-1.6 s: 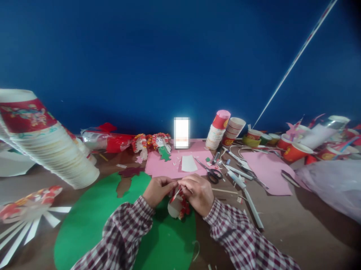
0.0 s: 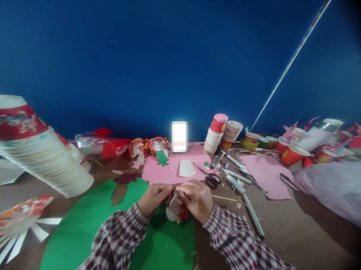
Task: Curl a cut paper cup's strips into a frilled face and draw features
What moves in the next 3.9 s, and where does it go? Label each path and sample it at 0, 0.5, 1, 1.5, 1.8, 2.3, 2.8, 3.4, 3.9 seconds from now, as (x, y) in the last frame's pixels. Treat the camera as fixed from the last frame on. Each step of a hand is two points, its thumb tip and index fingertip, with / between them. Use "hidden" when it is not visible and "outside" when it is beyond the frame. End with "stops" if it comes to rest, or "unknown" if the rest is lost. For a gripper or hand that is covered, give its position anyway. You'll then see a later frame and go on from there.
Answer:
cut paper cup with curled strips: (176, 209) (177, 205) (175, 201) (173, 208) (173, 210) (174, 209) (173, 209) (175, 207) (176, 208)

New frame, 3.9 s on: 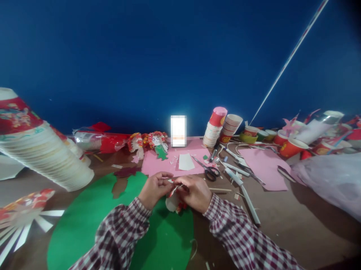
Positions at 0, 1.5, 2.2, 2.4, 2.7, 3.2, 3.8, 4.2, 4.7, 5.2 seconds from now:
thin wooden stick: (210, 188) (209, 185) (196, 165) (196, 164) (195, 162) (192, 162) (191, 162) (191, 161) (193, 161) (195, 163)
left hand: (176, 184)/(173, 177) (173, 189)/(171, 197) (172, 185)/(173, 183) (172, 187)/(173, 187) (173, 190)/(173, 191) stops
right hand: (180, 188)/(175, 184) (176, 189)/(174, 184) (184, 174)/(181, 175) (184, 174)/(181, 175) (183, 176)/(180, 175) (182, 174)/(180, 178) (183, 173)/(179, 175) (183, 173)/(180, 175) (184, 175)/(181, 179) (184, 176)/(183, 181)

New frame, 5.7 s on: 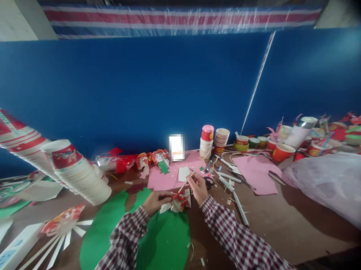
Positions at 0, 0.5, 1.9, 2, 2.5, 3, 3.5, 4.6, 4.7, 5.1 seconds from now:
cut paper cup with curled strips: (177, 202) (169, 200) (177, 205) (177, 205) (177, 207) (175, 210) (174, 207) (168, 214) stops
thin wooden stick: (191, 176) (200, 168) (195, 206) (195, 205) (196, 201) (194, 208) (192, 207) (196, 202) (196, 201) (190, 184)
left hand: (173, 198)/(176, 196) (155, 198)/(158, 186) (175, 200)/(176, 195) (174, 198)/(175, 195) (174, 199)/(174, 199) (175, 191)/(175, 190) (171, 187)/(170, 189) (170, 188)/(171, 189) (170, 187)/(171, 188) (169, 187)/(171, 186)
right hand: (188, 177)/(187, 181) (188, 176)/(187, 178) (177, 195)/(176, 191) (177, 195)/(176, 193) (178, 193)/(176, 192) (175, 198)/(174, 196) (174, 197)/(175, 191) (184, 179)/(180, 179) (183, 179)/(181, 176) (183, 184)/(177, 183)

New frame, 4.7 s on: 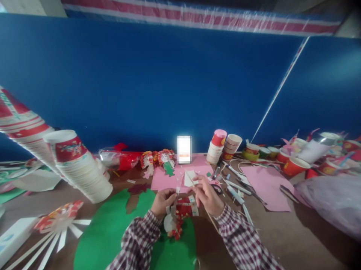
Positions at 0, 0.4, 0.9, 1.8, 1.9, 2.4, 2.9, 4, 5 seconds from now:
cut paper cup with curled strips: (173, 224) (173, 222) (173, 224) (175, 231) stops
thin wooden stick: (208, 213) (201, 192) (201, 193) (207, 202) (207, 203) (214, 202) stops
left hand: (178, 193)/(178, 193) (177, 193)/(178, 191) (178, 194)/(177, 190) (181, 194)/(182, 195) (181, 195)/(183, 196) (180, 194)/(181, 199) (181, 194)/(182, 200) (183, 198)/(184, 199) (183, 200)/(180, 204)
right hand: (195, 187)/(191, 183) (193, 192)/(186, 189) (193, 191)/(185, 187) (188, 197)/(184, 192) (187, 196)/(183, 193) (188, 196)/(182, 195) (187, 197)/(181, 196) (187, 199)/(188, 200) (185, 198)/(185, 201)

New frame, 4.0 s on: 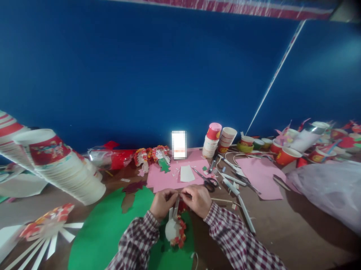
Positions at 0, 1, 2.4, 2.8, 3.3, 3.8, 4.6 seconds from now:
cut paper cup with curled strips: (175, 229) (174, 228) (175, 224) (176, 223) (175, 223) (175, 221) (176, 218)
left hand: (179, 194)/(180, 195) (179, 196)/(176, 200) (177, 195)/(178, 196) (176, 193)/(178, 197) (176, 192)/(176, 200) (176, 193)/(177, 197) (176, 191)/(174, 184)

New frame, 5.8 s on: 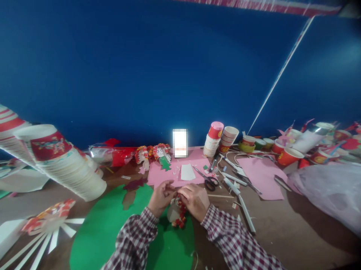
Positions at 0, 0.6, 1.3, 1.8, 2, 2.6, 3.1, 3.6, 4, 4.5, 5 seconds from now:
left hand: (178, 192)/(174, 182) (179, 196)/(179, 194) (178, 193)/(178, 191) (178, 193)/(179, 189) (177, 191)/(180, 190) (177, 192)/(175, 200) (178, 194)/(178, 199) (177, 197)/(179, 196) (178, 196)/(179, 195) (178, 197)/(176, 189) (177, 194)/(176, 189)

